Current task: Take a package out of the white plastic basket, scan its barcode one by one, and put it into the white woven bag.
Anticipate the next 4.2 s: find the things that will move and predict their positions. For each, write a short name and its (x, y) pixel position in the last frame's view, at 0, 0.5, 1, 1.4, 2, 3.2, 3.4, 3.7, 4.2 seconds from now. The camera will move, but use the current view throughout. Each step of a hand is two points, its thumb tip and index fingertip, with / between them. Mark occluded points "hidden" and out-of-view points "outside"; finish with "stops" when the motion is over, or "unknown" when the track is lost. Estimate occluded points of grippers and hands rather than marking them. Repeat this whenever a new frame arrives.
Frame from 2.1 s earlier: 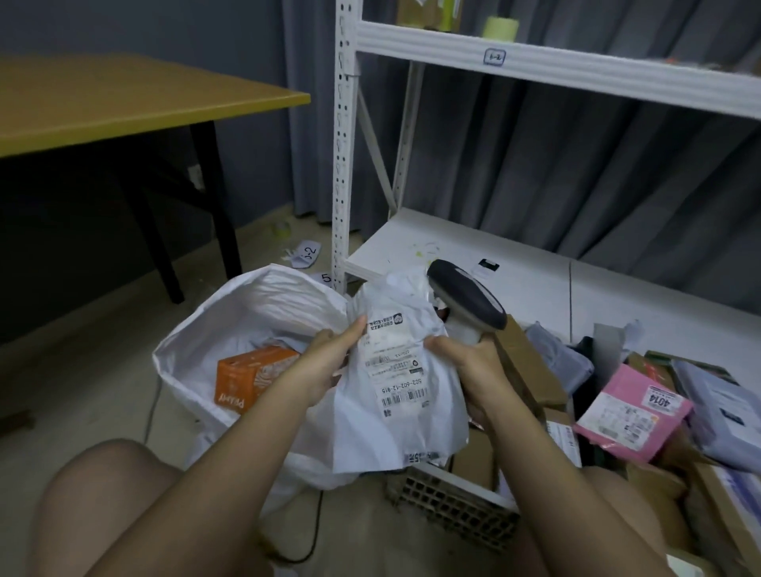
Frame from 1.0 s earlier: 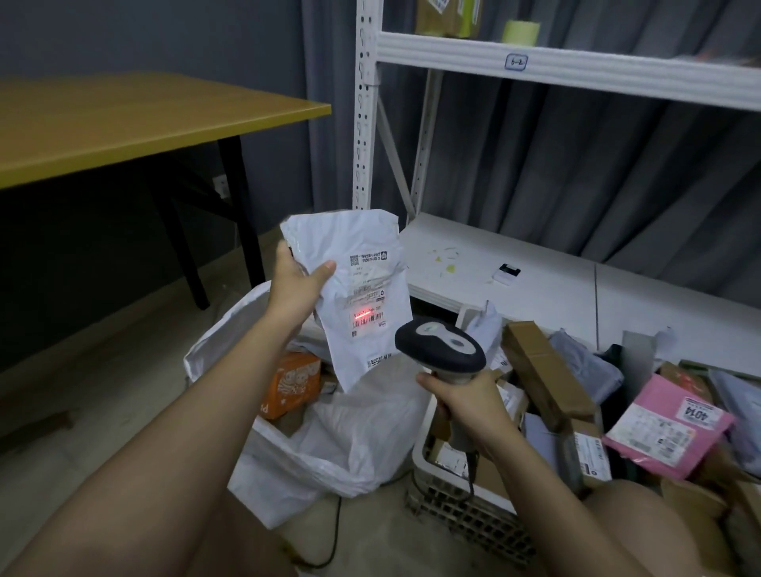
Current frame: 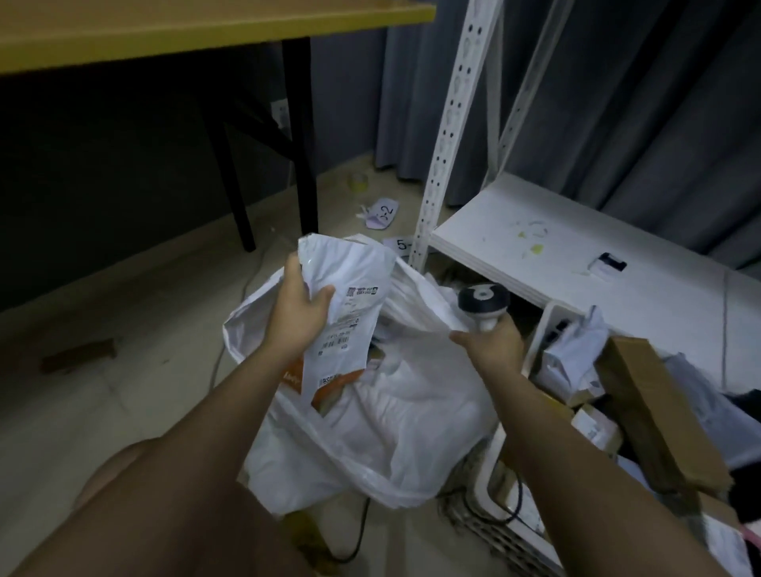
handheld barcode scanner: (484, 307) (485, 230) (523, 291) (700, 435) (685, 471) (635, 428) (630, 424) (626, 406) (564, 454)
white woven bag: (369, 399) (355, 362) (350, 372) (348, 385) stops
white plastic mailer: (342, 309) (379, 286) (368, 318) (378, 343) stops
small cardboard box marked 1-3: (523, 506) (523, 506) (523, 506) (523, 506) (531, 501) (504, 426) (508, 430) (471, 396) (445, 372)
left hand: (331, 282)/(315, 250) (361, 275)/(355, 257) (397, 324)/(401, 306) (528, 405)/(537, 396) (553, 510)/(517, 457) (461, 395)/(458, 372) (472, 406)/(470, 398) (448, 395)/(427, 387) (428, 374)/(416, 372)
right hand: (450, 330)/(482, 317) (452, 244)/(475, 242) (488, 297)/(493, 302) (646, 435)/(654, 438) (649, 476)/(650, 472) (582, 448)/(585, 402) (555, 435)/(586, 414) (588, 411)/(580, 399) (509, 476)/(546, 499)

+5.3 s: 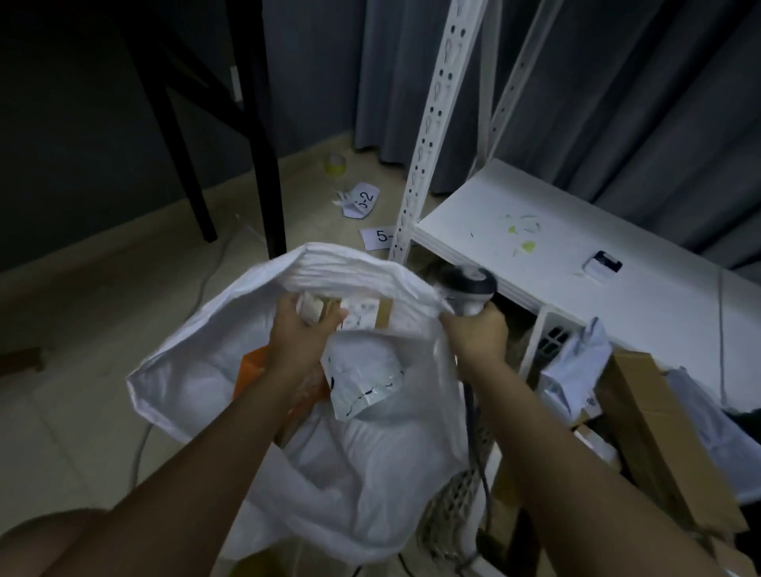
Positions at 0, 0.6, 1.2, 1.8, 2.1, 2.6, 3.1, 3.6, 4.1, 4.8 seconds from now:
handheld barcode scanner: (467, 290) (437, 231) (624, 362) outside (727, 461) (723, 464) (716, 504) (614, 547) (597, 555) (562, 507)
white woven bag: (315, 404) (301, 369) (296, 380) stops
yellow-brown cardboard box: (535, 463) (535, 463) (535, 463) (542, 461) (512, 446) (516, 440) (547, 455) (496, 493) (478, 495) (428, 394)
left hand: (343, 304)/(314, 292) (335, 320)/(314, 281) (400, 355)/(426, 347) (604, 488)/(576, 441) (573, 467)/(524, 418) (575, 467)/(530, 418) (609, 559)/(607, 440) outside/(559, 537) (488, 511)/(473, 490) (433, 423)/(426, 374)
right hand: (442, 312)/(457, 307) (402, 247)/(410, 249) (556, 370)/(555, 376) outside (681, 474)/(689, 489) (676, 471)/(689, 480) (681, 486)/(661, 483) (549, 545)/(537, 536) (533, 569)/(544, 562) (552, 565)/(555, 532)

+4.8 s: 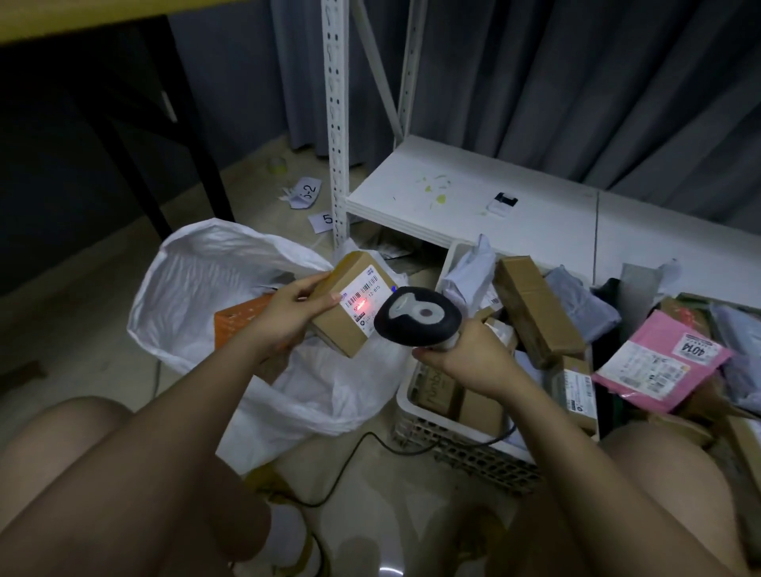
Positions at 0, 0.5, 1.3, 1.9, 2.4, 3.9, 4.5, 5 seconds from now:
handheld barcode scanner: (420, 321) (418, 316) (390, 302) (446, 288) (570, 288) (469, 368) (437, 340) (424, 338)
yellow-brown cardboard box: (354, 302) (345, 306) (291, 324) (345, 296) stops
small pale gray mailer: (468, 275) (468, 275) (468, 275) (468, 275) (473, 276) (410, 374) (381, 334) (365, 318)
left hand: (339, 295)/(335, 272) (330, 296)/(325, 270) (284, 306)/(270, 311) (324, 307)/(328, 302) (481, 292)/(459, 276) (390, 369)/(371, 359) (358, 312)/(349, 314) (342, 292)/(334, 302)
right hand: (415, 351)/(421, 340) (408, 348)/(418, 340) (375, 321)/(384, 320) (427, 305)/(433, 311) (544, 306)/(555, 314) (441, 392)/(460, 389) (437, 364)/(441, 359) (420, 367)/(430, 359)

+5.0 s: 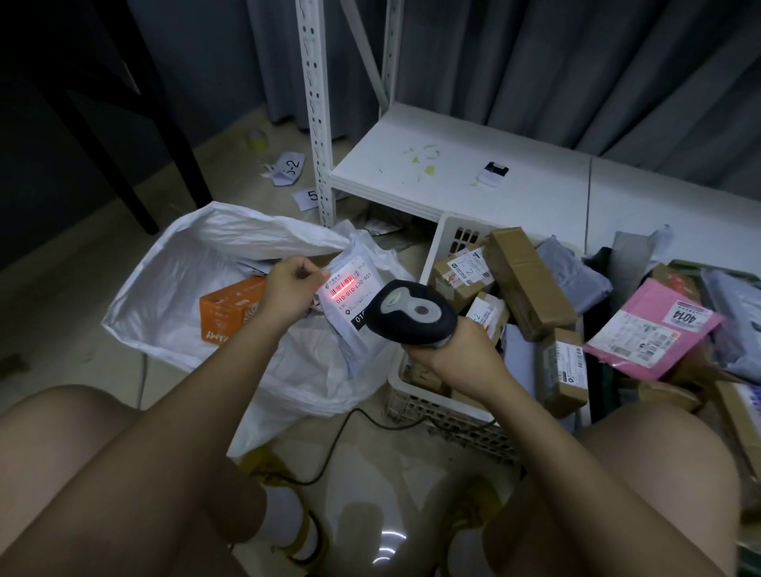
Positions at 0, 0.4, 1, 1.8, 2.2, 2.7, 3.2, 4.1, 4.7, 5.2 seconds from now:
handheld barcode scanner: (413, 316) (410, 311) (395, 295) (618, 273) (615, 274) (605, 267) (504, 309) (457, 322) (431, 314) (440, 314)
small pale gray mailer: (353, 297) (349, 301) (299, 277) (331, 327) stops
long cardboard box: (528, 282) (528, 282) (528, 282) (528, 282) (529, 272) (494, 271) (435, 315) (407, 346) (355, 313) (341, 310)
left hand: (326, 272)/(318, 282) (316, 276)/(309, 286) (287, 297)/(285, 296) (510, 278)/(503, 272) (559, 283)/(537, 267) (512, 274)/(482, 247) (419, 326)/(422, 301) (402, 355)/(404, 342) (340, 320)/(341, 295) (325, 316)/(329, 290)
right hand: (409, 347)/(419, 338) (402, 342)/(408, 338) (383, 315)/(393, 325) (586, 284)/(591, 284) (583, 286)/(590, 288) (576, 281)/(586, 283) (472, 321)/(480, 316) (422, 340)/(437, 325) (436, 339)/(442, 326) (441, 344)/(446, 333)

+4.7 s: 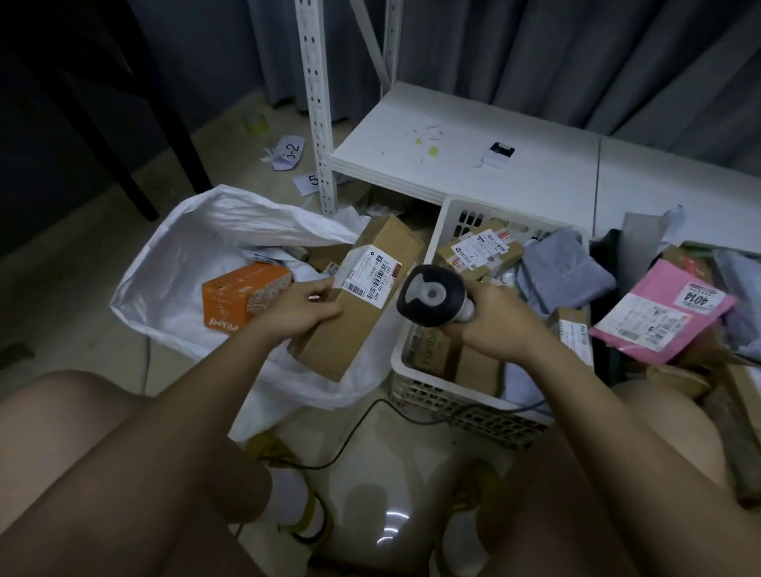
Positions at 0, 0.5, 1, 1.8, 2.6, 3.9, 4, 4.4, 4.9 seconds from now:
handheld barcode scanner: (434, 297) (444, 297) (409, 284) (412, 266) (709, 291) (463, 248) (441, 246) (431, 236) (438, 212)
long cardboard box: (357, 297) (343, 294) (286, 345) (308, 302) (305, 326) stops
small narrow cardboard box with white label: (572, 339) (572, 339) (572, 339) (572, 339) (572, 348) (396, 249) (376, 245) (340, 244) (356, 287)
left hand: (341, 305)/(342, 279) (326, 300)/(330, 274) (288, 320)/(271, 319) (299, 275)/(295, 247) (583, 329)/(567, 312) (387, 223)/(371, 211) (362, 226)/(336, 206) (340, 238)/(307, 203) (371, 300)/(348, 237)
right hand: (439, 323)/(445, 309) (445, 327)/(449, 317) (394, 306)/(404, 288) (397, 279)/(407, 285) (660, 298)/(672, 310) (426, 260)/(445, 247) (404, 260)/(421, 247) (393, 250)/(411, 240) (394, 228)/(407, 220)

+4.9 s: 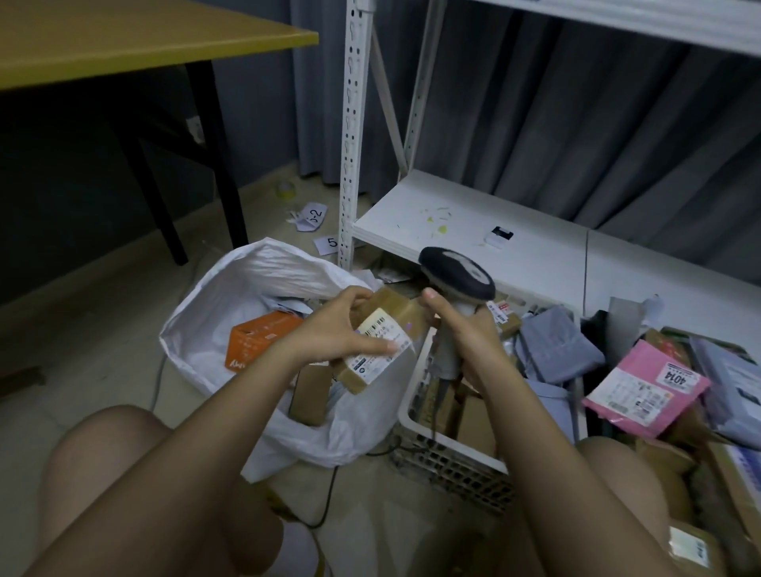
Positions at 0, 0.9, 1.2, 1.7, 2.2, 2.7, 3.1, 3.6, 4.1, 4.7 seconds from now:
handheld barcode scanner: (457, 283) (424, 309) (424, 330) (419, 332) (386, 311) (384, 287) (491, 319) (567, 328) (557, 323) (535, 335)
small narrow cardboard box with white label: (379, 339) (353, 299) (352, 293) (351, 294) (288, 337) (311, 304) stops
small cardboard box marked 4-2: (492, 367) (492, 367) (492, 367) (492, 367) (492, 367) (492, 367) (492, 367) (492, 367) (492, 369) (473, 350)
left hand: (399, 350)/(379, 296) (341, 318)/(332, 279) (342, 313)/(333, 275) (340, 314)/(329, 277) (289, 335)/(281, 320) (308, 298)/(309, 288) (404, 310)/(408, 306) (499, 370)/(490, 353) (501, 399)/(481, 361) (453, 382)/(460, 325)
right hand: (421, 292)/(430, 287) (404, 329)/(416, 317) (399, 356)/(411, 356) (400, 356)/(409, 357) (371, 328)/(378, 334) (369, 302)/(375, 307) (467, 329)/(475, 336) (549, 338)/(554, 344) (539, 334)/(545, 336) (510, 333)/(513, 338)

